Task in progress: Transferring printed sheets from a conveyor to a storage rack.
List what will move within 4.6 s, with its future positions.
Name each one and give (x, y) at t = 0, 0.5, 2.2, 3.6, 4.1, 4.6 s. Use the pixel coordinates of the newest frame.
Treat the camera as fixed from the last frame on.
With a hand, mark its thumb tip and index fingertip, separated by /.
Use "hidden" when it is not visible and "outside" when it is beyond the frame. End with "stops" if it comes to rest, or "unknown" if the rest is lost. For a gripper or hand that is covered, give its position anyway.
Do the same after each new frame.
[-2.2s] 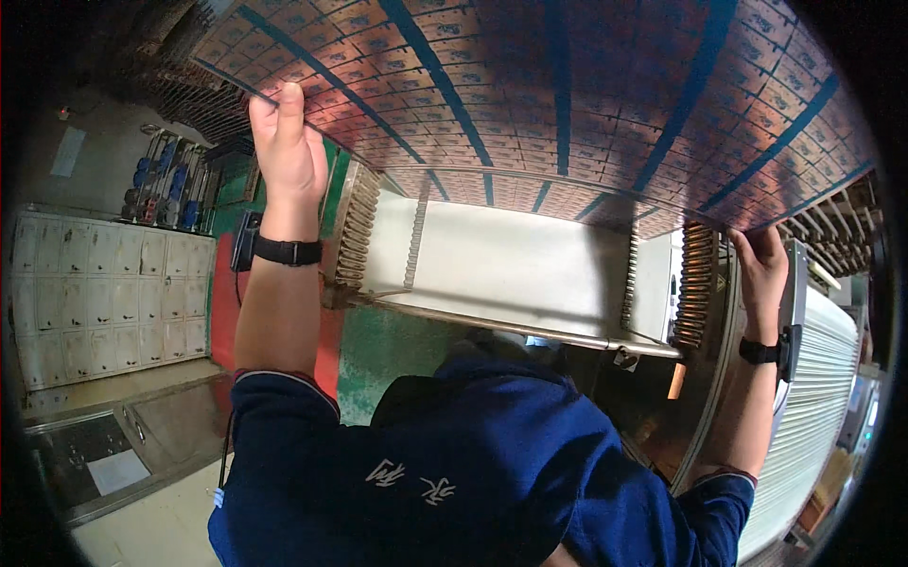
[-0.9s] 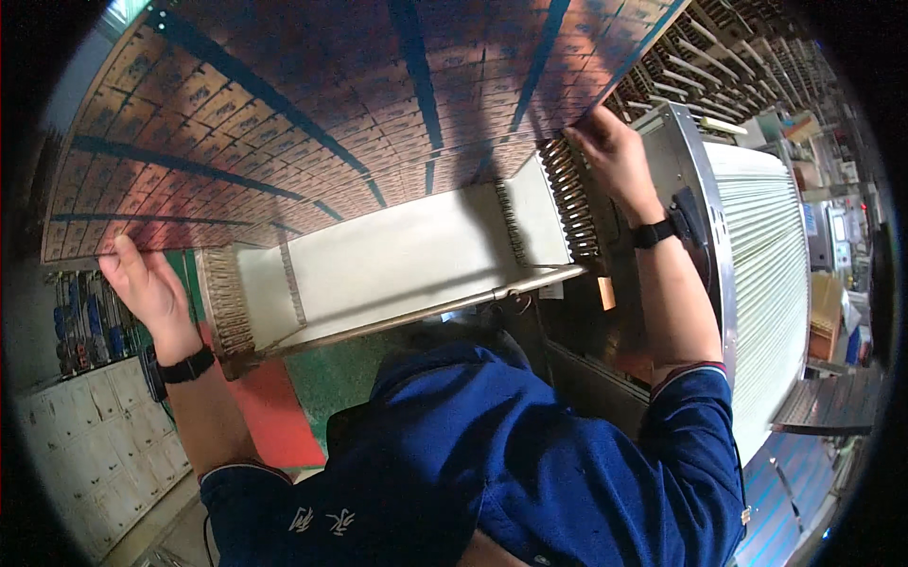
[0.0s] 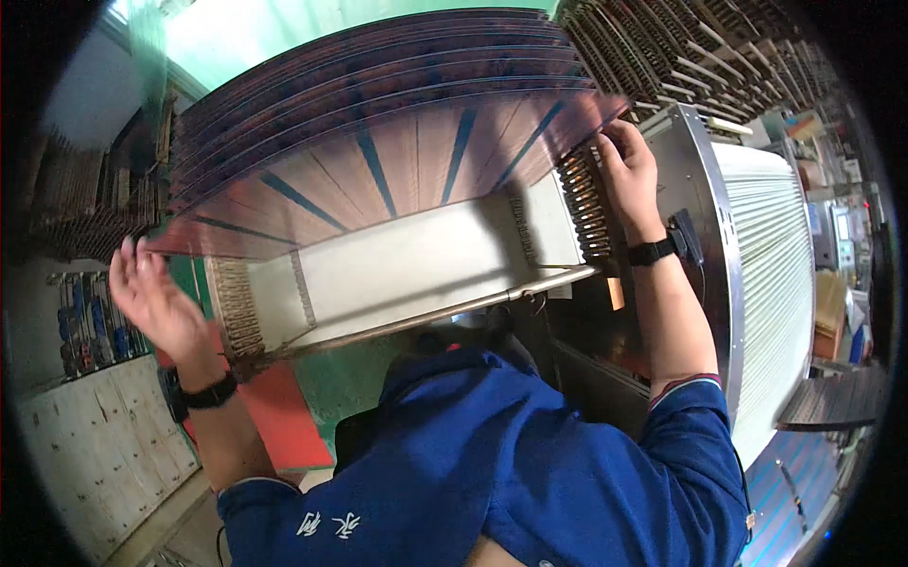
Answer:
copper sheet with blue printed stripes: (390, 167) (454, 192) (563, 288) stops
bunch of blue-printed copper sheets: hidden hidden hidden (724, 531) (724, 531) (752, 535)
left hand: (146, 263)/(125, 250) (518, 311)/(517, 281) (478, 229)/(473, 214) (521, 245)/(493, 225) (462, 231)/(463, 203) (492, 239)/(488, 233)
right hand: (598, 138)/(599, 124) (583, 154)/(581, 113) (683, 547)/(686, 552) (674, 560)/(678, 563) (696, 552)/(700, 543) (740, 563)/(738, 557)

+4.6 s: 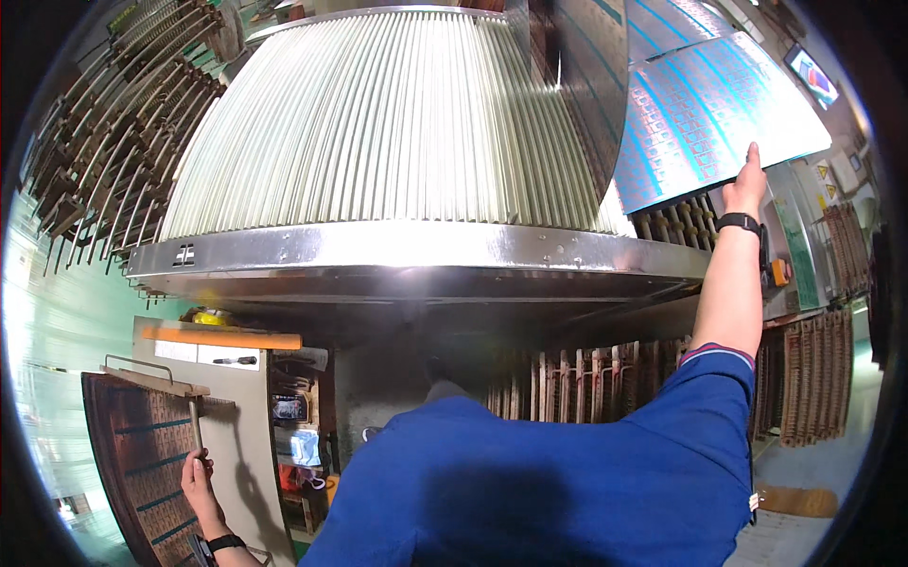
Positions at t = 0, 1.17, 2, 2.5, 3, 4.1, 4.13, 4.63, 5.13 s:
bunch of blue-printed copper sheets: (712, 120) outside outside (326, 79) (100, 421) (85, 475) (86, 478) (102, 512) (108, 512)
left hand: (194, 460)/(200, 454) (201, 457)/(195, 450) (198, 447)/(199, 451) (164, 428)/(142, 415) (140, 493)/(133, 485) outside outside outside outside
right hand: (753, 145)/(744, 146) (653, 42)/(662, 59) (595, 53)/(607, 43) unknown

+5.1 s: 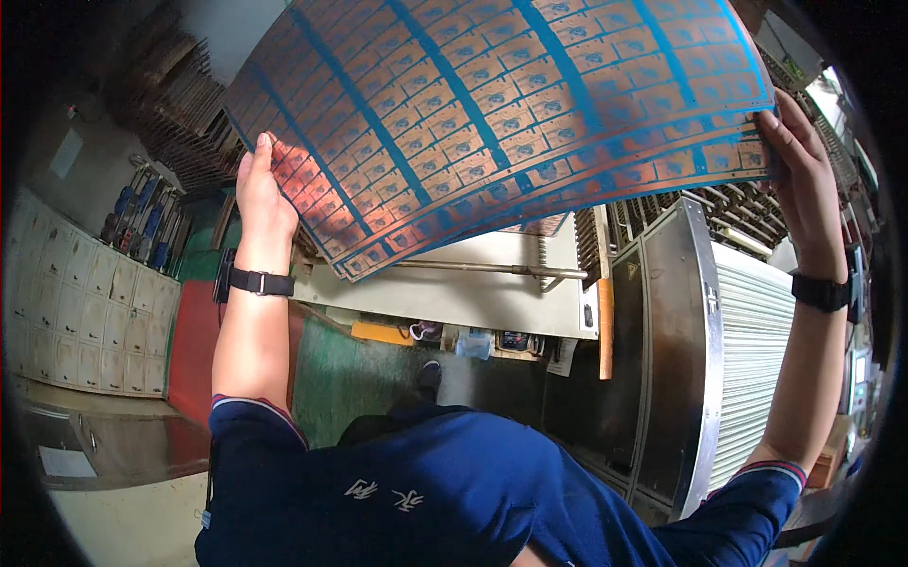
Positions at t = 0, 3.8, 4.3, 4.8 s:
bunch of blue-printed copper sheets: (490, 113) (479, 119) (424, 125) (412, 121)
left hand: (263, 137)/(272, 140) (240, 74)/(241, 77) (265, 82)/(255, 82) (275, 98)/(244, 84)
right hand: (764, 113)/(744, 84) (662, 92)/(655, 75) (666, 107)/(660, 102) (648, 117)/(677, 87)

